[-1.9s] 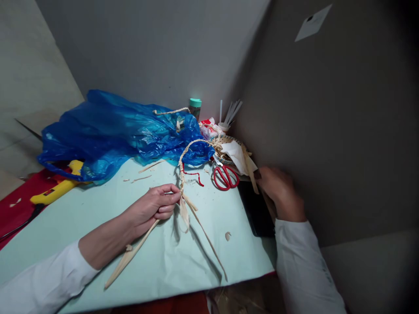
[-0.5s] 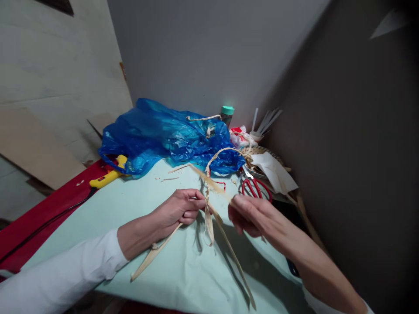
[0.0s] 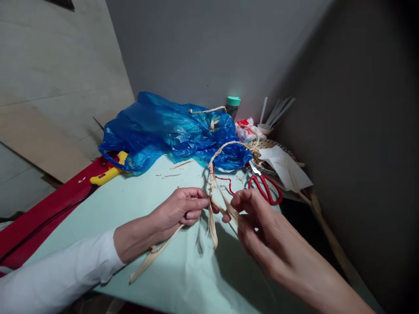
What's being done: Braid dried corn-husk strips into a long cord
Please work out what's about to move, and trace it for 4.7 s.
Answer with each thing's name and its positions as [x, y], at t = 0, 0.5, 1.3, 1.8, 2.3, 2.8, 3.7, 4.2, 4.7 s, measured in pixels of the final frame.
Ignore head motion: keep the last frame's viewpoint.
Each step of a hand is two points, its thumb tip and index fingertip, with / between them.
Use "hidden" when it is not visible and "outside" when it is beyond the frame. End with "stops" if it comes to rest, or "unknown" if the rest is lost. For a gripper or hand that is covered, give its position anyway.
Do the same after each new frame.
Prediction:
dried corn-husk strip: [231, 211] [232, 214] [216, 234] [213, 222] [213, 223] [215, 225] hidden hidden hidden
left hand: [211, 202]/[206, 204] [213, 203]/[208, 205] [213, 202]/[211, 206] [213, 205]/[208, 200] [212, 204]/[210, 201] [209, 208]/[212, 209] [207, 209]/[206, 211] [202, 211]/[203, 209] [199, 211]/[196, 221]
right hand: [236, 224]/[234, 217] [237, 221]/[243, 224] [219, 228]/[236, 255] [219, 228]/[240, 249] [215, 206]/[224, 226] [214, 211]/[223, 230] [202, 226]/[199, 222] [196, 203]/[198, 218] [204, 208]/[200, 225]

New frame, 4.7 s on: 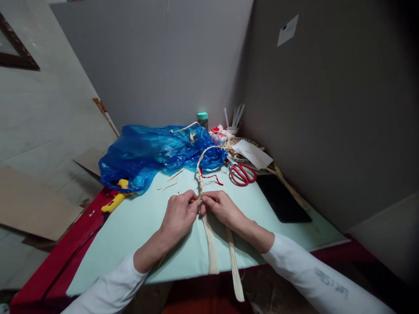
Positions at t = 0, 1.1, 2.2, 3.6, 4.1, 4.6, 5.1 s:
left hand: [199, 200]/[199, 209] [208, 199]/[206, 200] [206, 202]/[201, 210] [200, 195]/[198, 208] [208, 203]/[207, 204] [208, 206]/[204, 211] [207, 201]/[203, 206]
right hand: [202, 198]/[203, 211] [201, 200]/[195, 206] [208, 220]/[207, 220] [203, 200]/[206, 212] [206, 206]/[205, 216] [213, 212]/[213, 213] [207, 214]/[207, 215]

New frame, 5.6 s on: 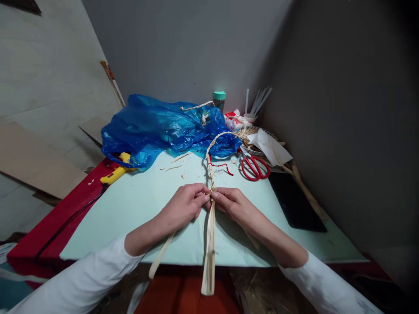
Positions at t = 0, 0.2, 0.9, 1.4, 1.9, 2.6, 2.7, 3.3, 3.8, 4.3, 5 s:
left hand: [210, 196]/[211, 202] [211, 195]/[208, 206] [213, 186]/[214, 192] [217, 195]/[216, 196] [215, 196]/[211, 201] [215, 196]/[209, 202] [215, 196]/[210, 201] [215, 197]/[215, 205] [216, 198]/[215, 198] [206, 200]/[205, 203] [214, 194]/[216, 191]
right hand: [210, 192]/[215, 209] [211, 192]/[218, 211] [212, 192]/[212, 206] [214, 199]/[209, 206] [219, 198]/[224, 211] [218, 198]/[223, 210] [219, 197]/[224, 210] [211, 208]/[213, 210] [214, 192]/[216, 206] [210, 196]/[216, 213] [214, 196]/[218, 210]

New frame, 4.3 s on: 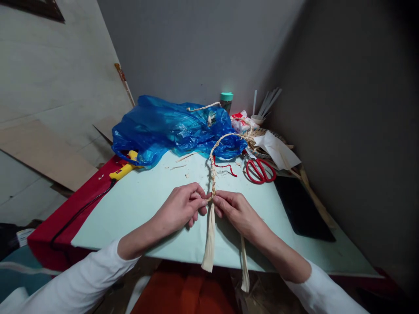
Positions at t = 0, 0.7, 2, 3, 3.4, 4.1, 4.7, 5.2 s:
left hand: [208, 200]/[206, 203] [216, 195]/[217, 192] [216, 201]/[213, 205] [208, 204]/[207, 214] [214, 228]/[223, 231] [220, 205]/[217, 208] [216, 209]/[213, 213] [214, 208]/[212, 215]
right hand: [212, 196]/[217, 214] [215, 196]/[219, 210] [211, 222]/[205, 218] [213, 199]/[219, 221] [212, 200]/[206, 210] [217, 203]/[216, 218] [224, 211]/[225, 221] [218, 230]/[210, 226]

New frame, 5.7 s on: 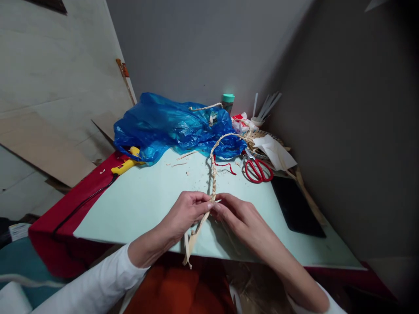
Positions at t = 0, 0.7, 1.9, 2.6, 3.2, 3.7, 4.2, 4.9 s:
left hand: [217, 204]/[215, 211] [210, 203]/[206, 218] [223, 206]/[219, 209] [219, 204]/[216, 211] [220, 202]/[214, 207] [219, 205]/[209, 207] stops
right hand: [219, 203]/[215, 209] [215, 206]/[214, 220] [223, 209]/[220, 212] [218, 224]/[211, 227] [183, 240]/[194, 223] [181, 277]/[182, 290] [261, 284]/[276, 305] [298, 171]/[292, 173]

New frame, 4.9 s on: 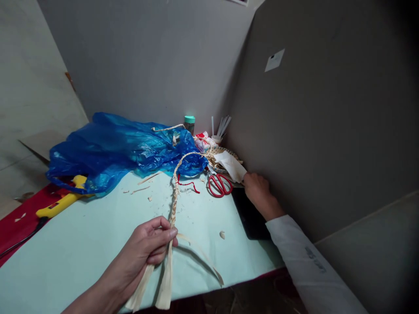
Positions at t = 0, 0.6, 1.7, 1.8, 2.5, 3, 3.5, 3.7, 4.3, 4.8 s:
braided corn-husk cord: [175, 187] [175, 186] [174, 186] [175, 183] [171, 190] stops
dried corn-husk strip: hidden hidden [234, 164] [233, 167] [211, 233] [206, 295] [173, 296] [167, 301] outside [169, 309]
white tissue paper: [231, 166] [226, 166] [229, 175] stops
left hand: [180, 227]/[169, 235] [178, 230]/[170, 236] [178, 228]/[170, 234] [177, 228]/[170, 234] [175, 232]/[170, 233] [176, 231]/[167, 232] [178, 237]/[167, 234] [177, 236]/[167, 234] [175, 240]/[171, 229] [174, 240]/[171, 233]
right hand: [249, 182]/[246, 183] [237, 168]/[233, 172] [232, 172]/[234, 169] unknown

